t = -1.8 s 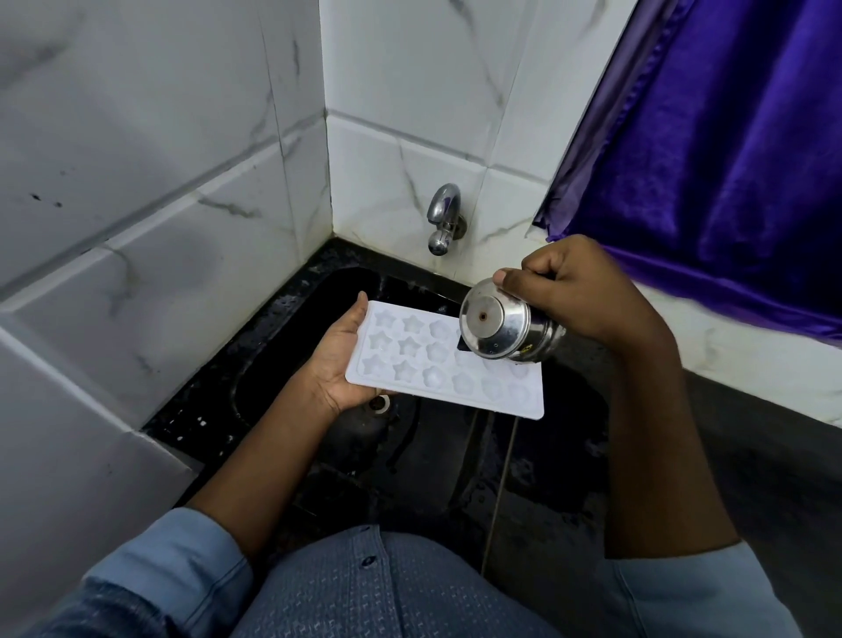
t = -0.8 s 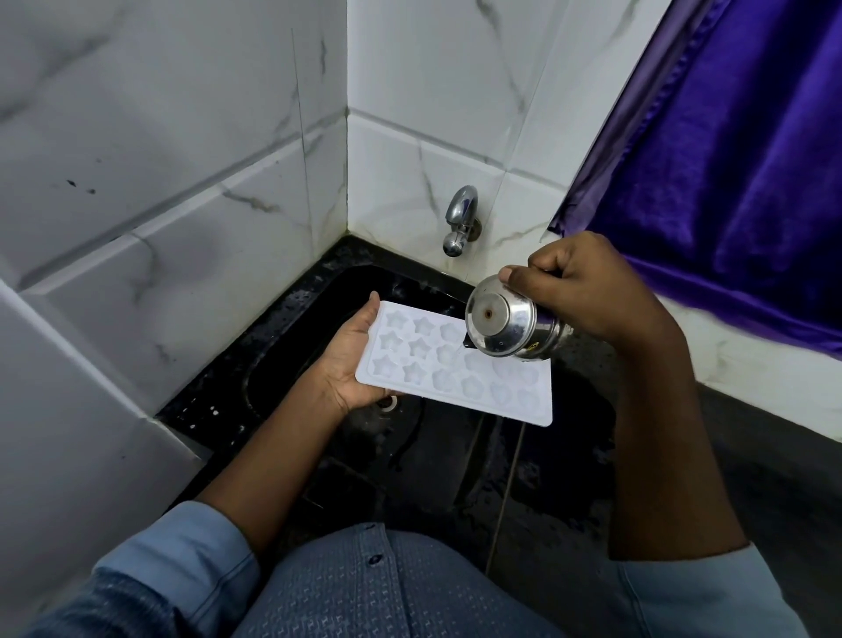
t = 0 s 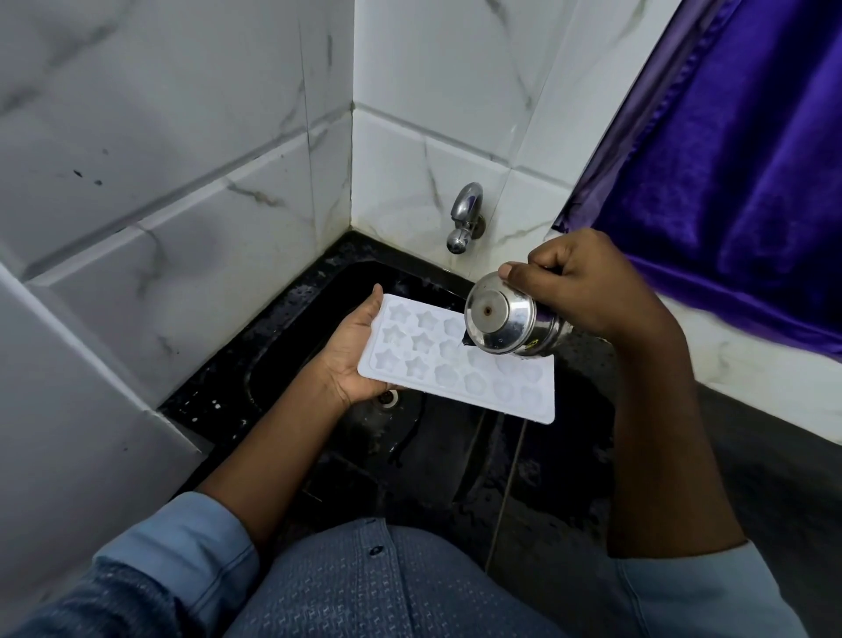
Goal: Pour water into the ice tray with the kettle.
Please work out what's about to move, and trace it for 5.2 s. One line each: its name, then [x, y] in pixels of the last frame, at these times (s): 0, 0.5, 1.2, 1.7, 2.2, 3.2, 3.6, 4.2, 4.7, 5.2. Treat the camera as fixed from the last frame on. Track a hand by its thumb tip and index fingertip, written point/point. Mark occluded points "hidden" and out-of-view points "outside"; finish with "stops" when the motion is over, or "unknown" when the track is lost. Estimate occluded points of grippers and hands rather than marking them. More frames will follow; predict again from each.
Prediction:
white ice tray: [457, 358] [462, 361] [464, 362] [464, 363] [465, 365] [461, 364] [459, 363] [453, 365] [462, 372] [503, 381]
small steel kettle: [514, 317] [494, 306] [491, 305] [488, 313] [472, 307] [449, 301] [445, 300] [493, 311] [585, 340] [628, 364]
left hand: [386, 287]/[435, 316] [391, 290]/[441, 320] [393, 290]/[439, 319] [397, 291]/[441, 320] [402, 292]/[445, 318] [397, 293]/[440, 314] [397, 293]/[440, 314] [383, 296]/[432, 324] [396, 302]/[445, 329] [444, 309]/[484, 338]
right hand: [503, 269]/[560, 297] [485, 257]/[537, 290] [479, 256]/[536, 285] [473, 265]/[531, 288] [461, 259]/[519, 282] [429, 249]/[488, 273] [426, 249]/[482, 272] [506, 258]/[537, 303] [627, 306]/[636, 341] [661, 360]/[658, 359]

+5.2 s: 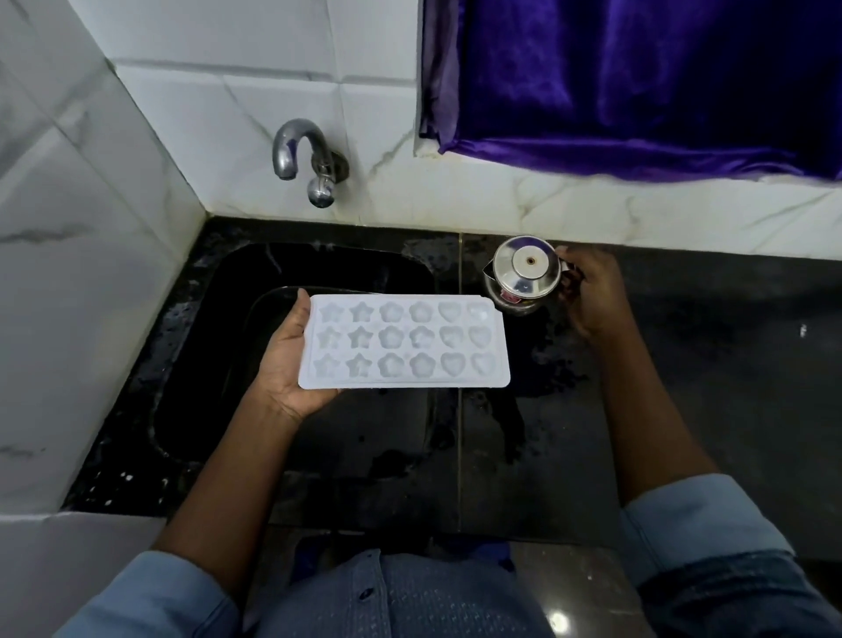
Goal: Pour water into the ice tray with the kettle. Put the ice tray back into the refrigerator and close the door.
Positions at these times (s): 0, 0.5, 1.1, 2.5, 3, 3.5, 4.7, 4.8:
white ice tray: [404, 341] [433, 343] [447, 347] [451, 358] [407, 378] [308, 447] outside outside
small steel kettle: [524, 274] [521, 274] [517, 284] [515, 289] [515, 289] [515, 289] hidden hidden
left hand: [308, 291]/[369, 302] [343, 299]/[402, 309] [361, 304]/[419, 316] [358, 317]/[418, 327] [298, 355]/[365, 354] [158, 463]/[246, 431] outside outside
right hand: [556, 256]/[549, 259] [547, 269]/[549, 277] [542, 280]/[544, 286] [586, 271]/[554, 279] [483, 305]/[457, 316] [367, 346]/[355, 357] outside outside

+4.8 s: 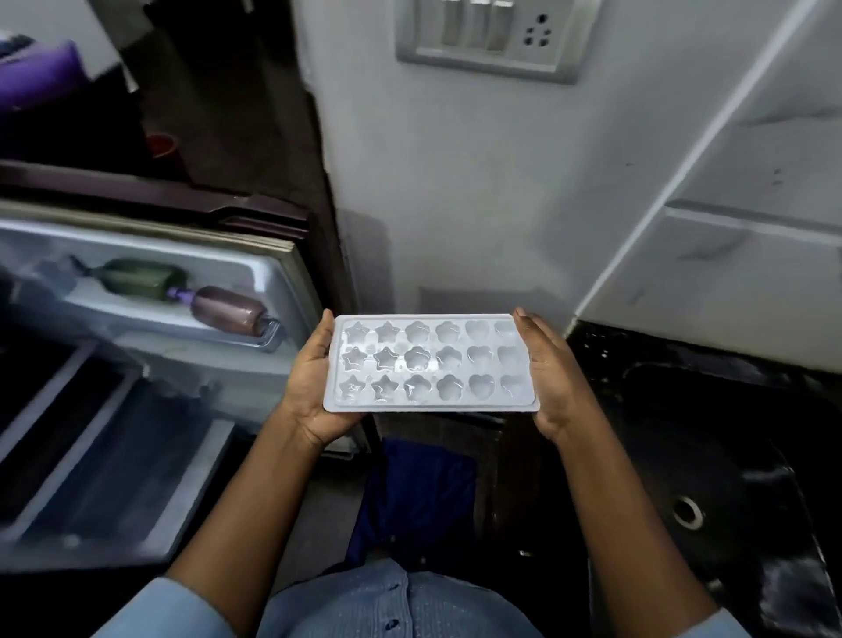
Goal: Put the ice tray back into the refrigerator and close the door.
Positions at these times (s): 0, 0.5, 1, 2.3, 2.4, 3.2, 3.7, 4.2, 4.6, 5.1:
white ice tray: [432, 362] [286, 383] [123, 430] outside outside outside outside outside outside outside
left hand: [335, 313]/[398, 329] [152, 374]/[243, 364] outside/[69, 431] outside outside outside outside outside outside outside
right hand: [515, 305]/[498, 310] [344, 309]/[340, 318] [171, 341]/[169, 351] outside outside outside outside outside outside outside

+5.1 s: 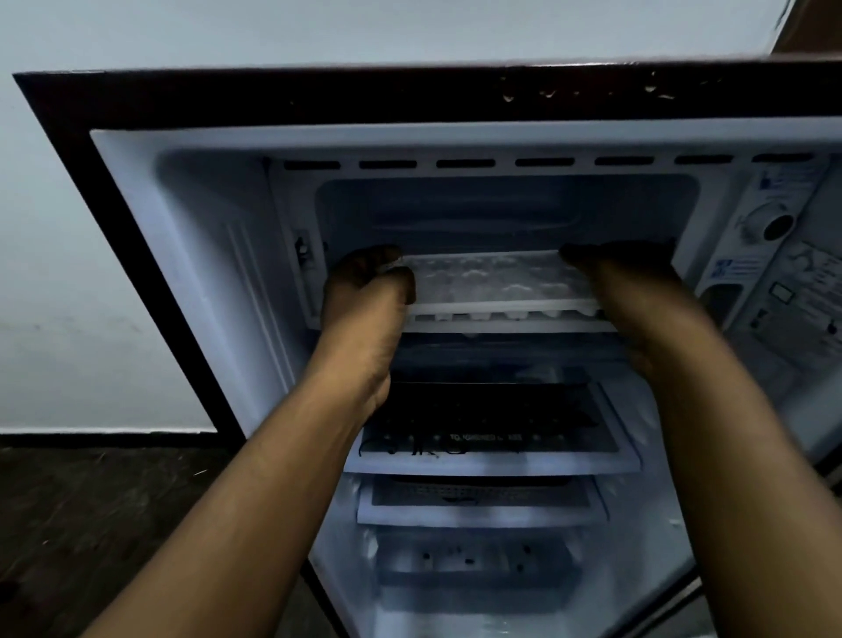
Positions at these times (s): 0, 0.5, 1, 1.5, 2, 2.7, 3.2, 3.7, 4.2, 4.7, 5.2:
white ice tray: [493, 284] [495, 280] [482, 267] [479, 259] [476, 248] hidden hidden hidden hidden hidden hidden
maroon refrigerator door: [678, 618] [678, 618] [678, 618] [678, 618] [678, 618] [678, 618] [678, 618] [678, 618] [678, 618] hidden outside
left hand: [406, 291]/[406, 246] [429, 295]/[416, 240] [444, 344]/[440, 273] [461, 335]/[445, 251] [472, 330]/[442, 243] [469, 431]/[431, 330] unknown
right hand: [561, 234]/[572, 242] [552, 278]/[601, 237] [520, 338]/[565, 277] [508, 322]/[552, 262] [507, 310]/[550, 245] [530, 407]/[564, 346] unknown

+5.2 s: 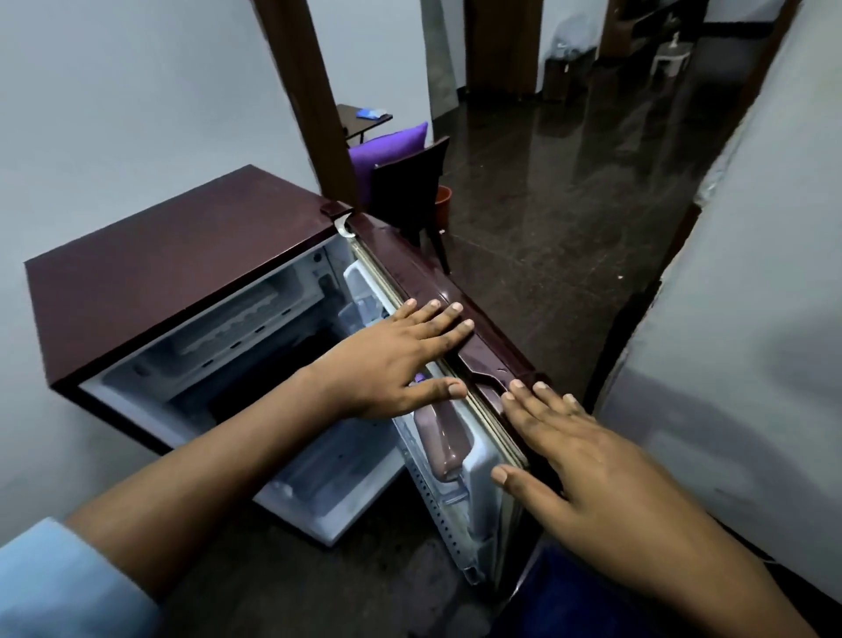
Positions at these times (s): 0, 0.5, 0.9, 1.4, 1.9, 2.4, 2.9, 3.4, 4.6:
maroon refrigerator door: [441, 408] [381, 411] [340, 399] [308, 373] [294, 367] [282, 362] [316, 368] [308, 362] [293, 375]
left hand: [462, 384]/[470, 317] [368, 389]/[384, 341] [280, 394]/[300, 348] [101, 364]/[108, 321] [108, 324]/[128, 294] [128, 318]/[146, 290] [128, 317]/[144, 290] [127, 317]/[143, 289] [131, 329]/[115, 306]
right hand: [491, 461]/[493, 374] [368, 570]/[344, 463] [243, 578]/[244, 494] [177, 548]/[158, 474] [134, 511]/[113, 448] [141, 479]/[131, 436] [222, 445]/[207, 470] [204, 440]/[189, 460] [199, 333]/[220, 347]

